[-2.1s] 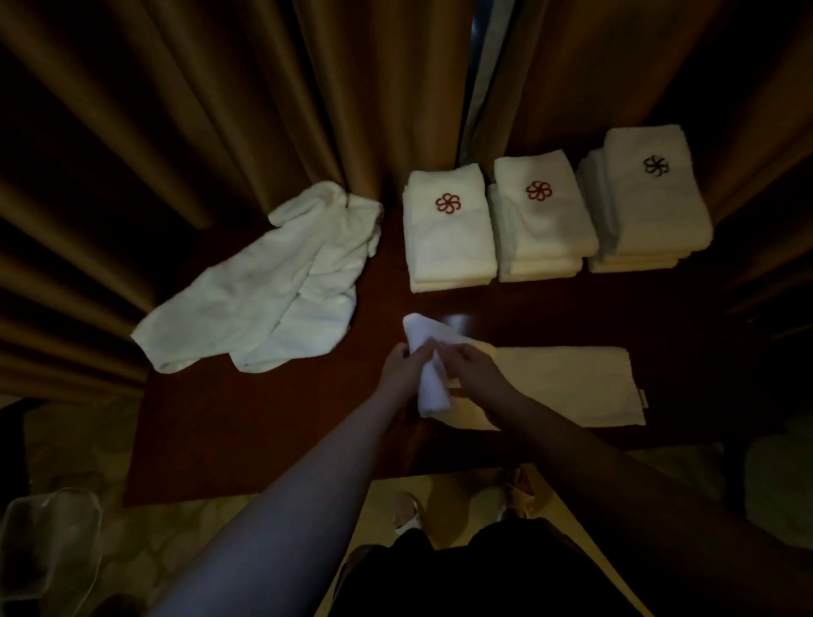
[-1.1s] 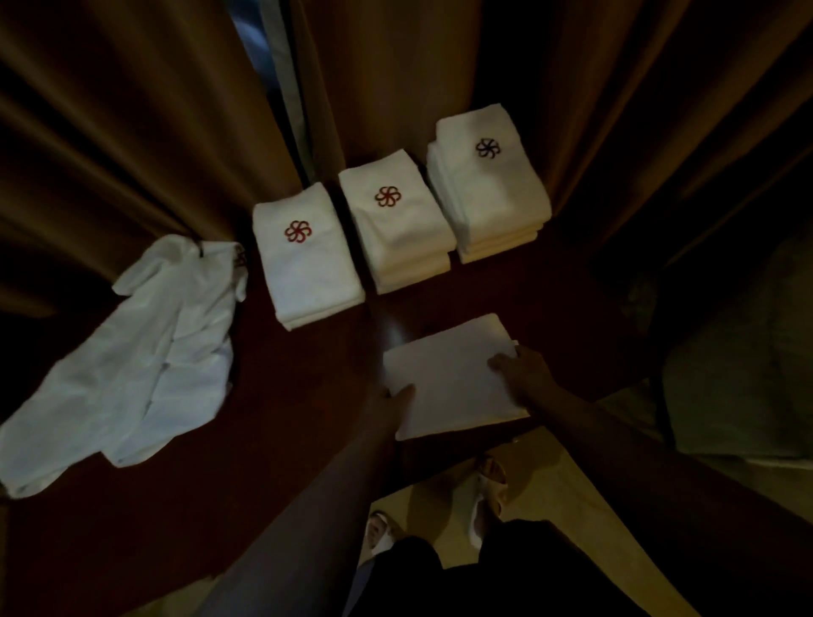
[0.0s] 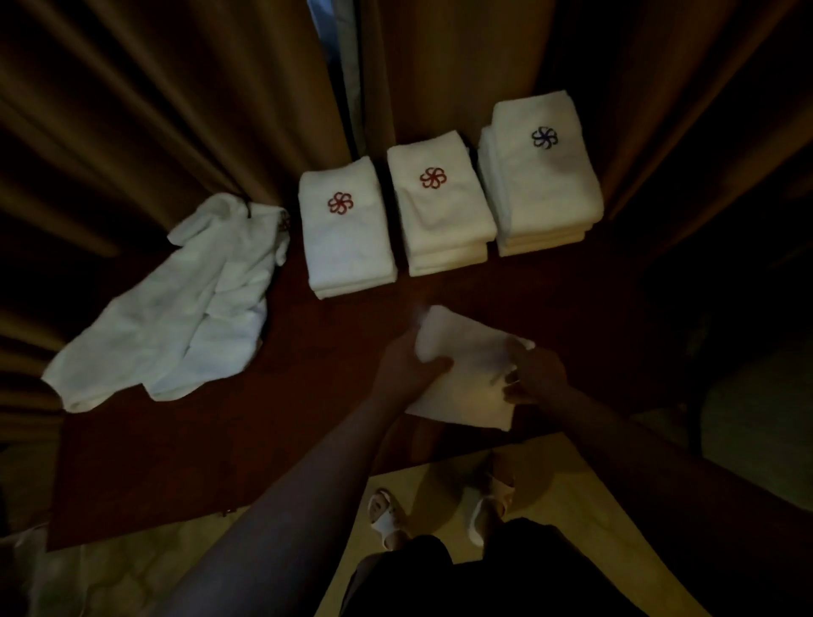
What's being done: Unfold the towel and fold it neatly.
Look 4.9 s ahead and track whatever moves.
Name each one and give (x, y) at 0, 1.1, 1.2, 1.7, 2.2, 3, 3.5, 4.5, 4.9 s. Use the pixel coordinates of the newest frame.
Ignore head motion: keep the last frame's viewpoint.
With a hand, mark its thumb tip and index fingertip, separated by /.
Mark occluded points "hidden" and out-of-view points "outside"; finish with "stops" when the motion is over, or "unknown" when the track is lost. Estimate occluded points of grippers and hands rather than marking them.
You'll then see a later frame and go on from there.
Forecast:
white towel with red flower: (467, 369) (332, 351) (330, 351) (369, 297) (440, 202) (439, 199) (444, 194) stops
left hand: (448, 357)/(425, 325) (283, 332)/(298, 326) (283, 329)/(289, 312) (327, 267)/(325, 237) (406, 182)/(394, 165) (441, 186)/(427, 172) (401, 211)/(398, 184) (196, 374)/(197, 355) (199, 390)/(205, 368)
right hand: (509, 339)/(508, 357) (328, 329)/(334, 314) (321, 308)/(333, 302) (373, 215)/(381, 226) (440, 148)/(445, 155) (441, 185)/(449, 175) (432, 188)/(441, 164) (217, 329)/(227, 328) (231, 326)/(250, 326)

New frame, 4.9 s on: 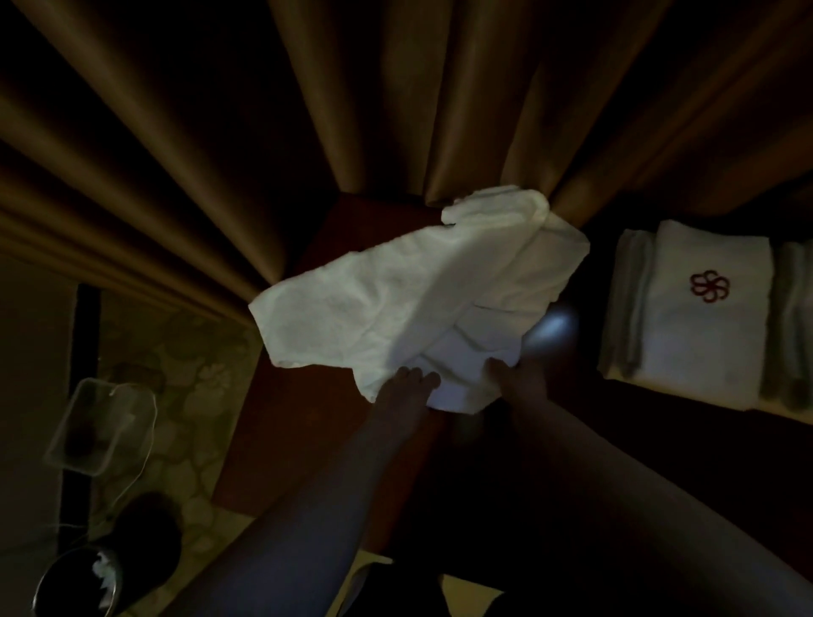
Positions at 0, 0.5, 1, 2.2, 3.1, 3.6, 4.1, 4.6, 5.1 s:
white towel with red flower: (467, 346) (479, 331) (525, 318) (516, 357) (527, 422) (545, 443) outside outside outside
left hand: (423, 413)/(431, 387) (449, 330)/(452, 332) (527, 265)/(544, 280) (551, 242)/(569, 268) (763, 382)/(773, 447) (622, 391)/(584, 441) outside outside outside
right hand: (489, 360)/(499, 363) (525, 302)/(536, 300) (682, 270)/(654, 230) (577, 304)/(583, 315) (654, 360)/(642, 353) outside unknown

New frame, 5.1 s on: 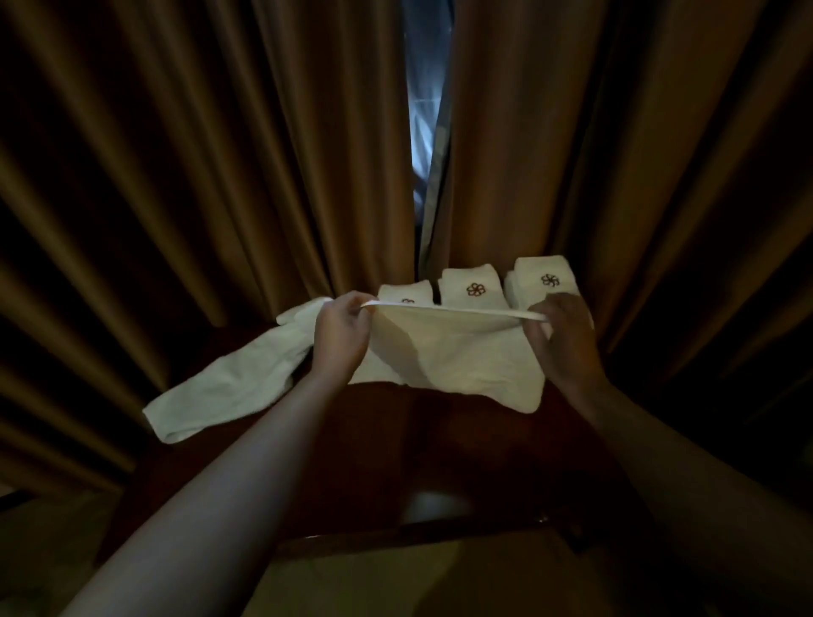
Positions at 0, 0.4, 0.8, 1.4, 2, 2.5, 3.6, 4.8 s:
white towel with red flower: (451, 352) (445, 429) (442, 431) (457, 408) outside (431, 573) (434, 438) (439, 437)
left hand: (368, 302)/(378, 298) (387, 455)/(390, 456) (387, 452)/(390, 457) (359, 381)/(364, 377) (285, 519)/(296, 504) (322, 478)/(322, 477) (368, 371)/(367, 367) (471, 426)/(464, 407)
right hand: (530, 320)/(534, 316) (513, 465)/(520, 473) (537, 485)/(534, 481) (571, 370)/(563, 372) (589, 530)/(586, 526) (540, 469)/(543, 466) (479, 369)/(486, 363) (523, 404)/(534, 397)

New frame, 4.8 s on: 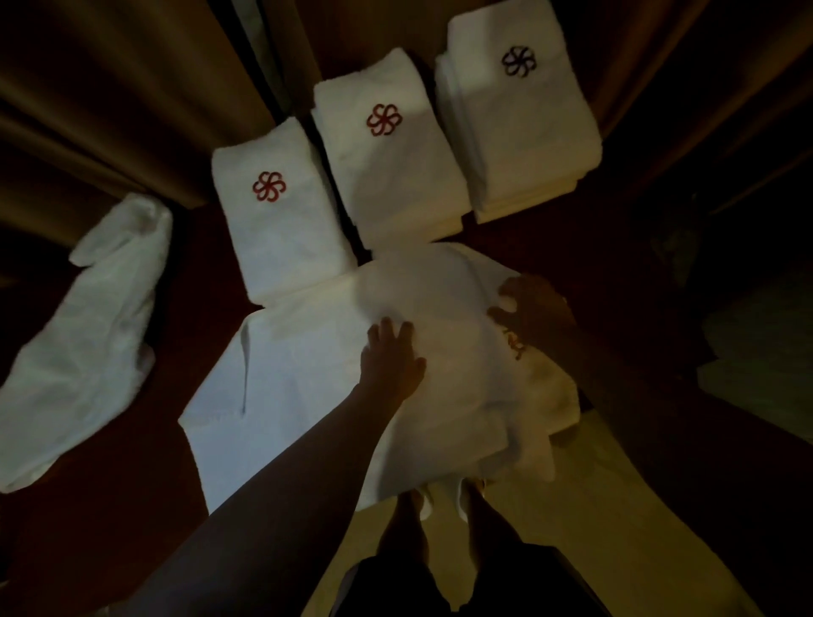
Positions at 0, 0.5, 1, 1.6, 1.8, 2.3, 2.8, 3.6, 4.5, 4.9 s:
white towel with red flower: (381, 382) (390, 372) (389, 372) (405, 364) (408, 368) (408, 368) (367, 388) (369, 391) (401, 388) (403, 384)
left hand: (423, 355)/(408, 325) (461, 349)/(453, 311) (487, 341)/(474, 305) (483, 355)/(473, 315) (449, 367)/(438, 331) (333, 422)/(314, 392) (201, 422)/(205, 417) (242, 446)/(247, 422) (362, 508)/(349, 470) (354, 474)/(335, 445)
right hand: (491, 305)/(505, 285) (558, 230)/(564, 210) (562, 334)/(575, 336) (597, 330)/(622, 307) (527, 350)/(535, 317) (413, 383)/(415, 362) (256, 397)/(275, 401) (307, 394)/(316, 387) (487, 447)/(495, 430) (478, 432)/(490, 411)

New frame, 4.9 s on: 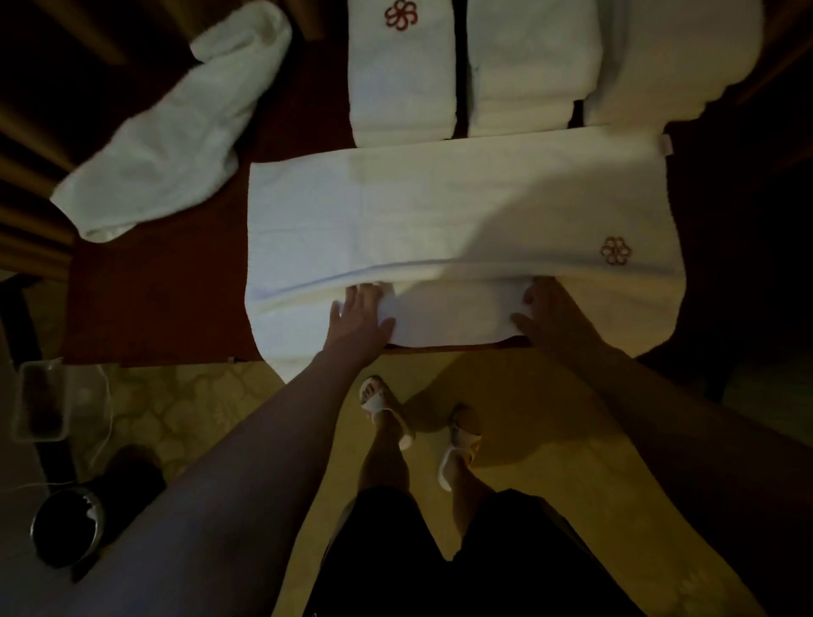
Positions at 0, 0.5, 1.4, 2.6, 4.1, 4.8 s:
white towel with red flower: (464, 248) (460, 248) (463, 259) (458, 222) (485, 215) (482, 216)
left hand: (389, 320)/(378, 293) (397, 355)/(380, 313) (359, 348)/(363, 341) (390, 230)/(382, 225) (545, 224)/(530, 217) (496, 247)/(505, 218)
right hand: (517, 318)/(533, 307) (517, 347)/(532, 319) (586, 337)/(584, 345) (559, 226)/(577, 224) (673, 240)/(674, 257) (653, 253)/(672, 221)

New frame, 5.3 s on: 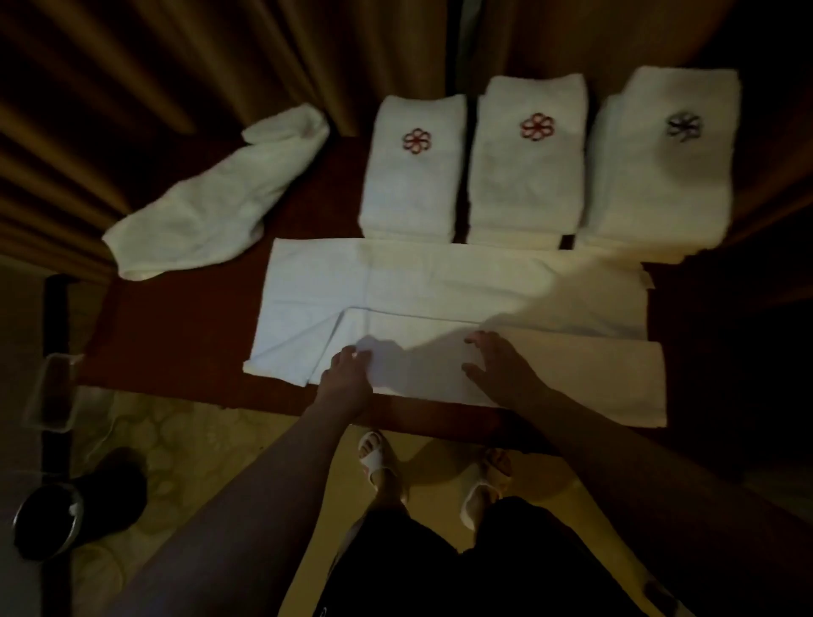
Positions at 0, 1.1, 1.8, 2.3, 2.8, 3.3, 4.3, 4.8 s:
white towel with red flower: (457, 324) (394, 318) (414, 324) (393, 321) (392, 317) (388, 322) (417, 326) (445, 325)
left hand: (361, 375)/(366, 348) (243, 347)/(241, 344) (262, 342)/(256, 322) (268, 337)/(259, 329) (263, 334)/(255, 335) (249, 343)/(244, 343) (289, 323)/(285, 301) (319, 266)/(322, 239)
right hand: (465, 365)/(470, 341) (268, 314)/(271, 317) (301, 338)/(315, 325) (280, 313)/(291, 296) (297, 309)/(292, 295) (302, 311)/(299, 295) (344, 308)/(358, 289) (386, 297)/(392, 258)

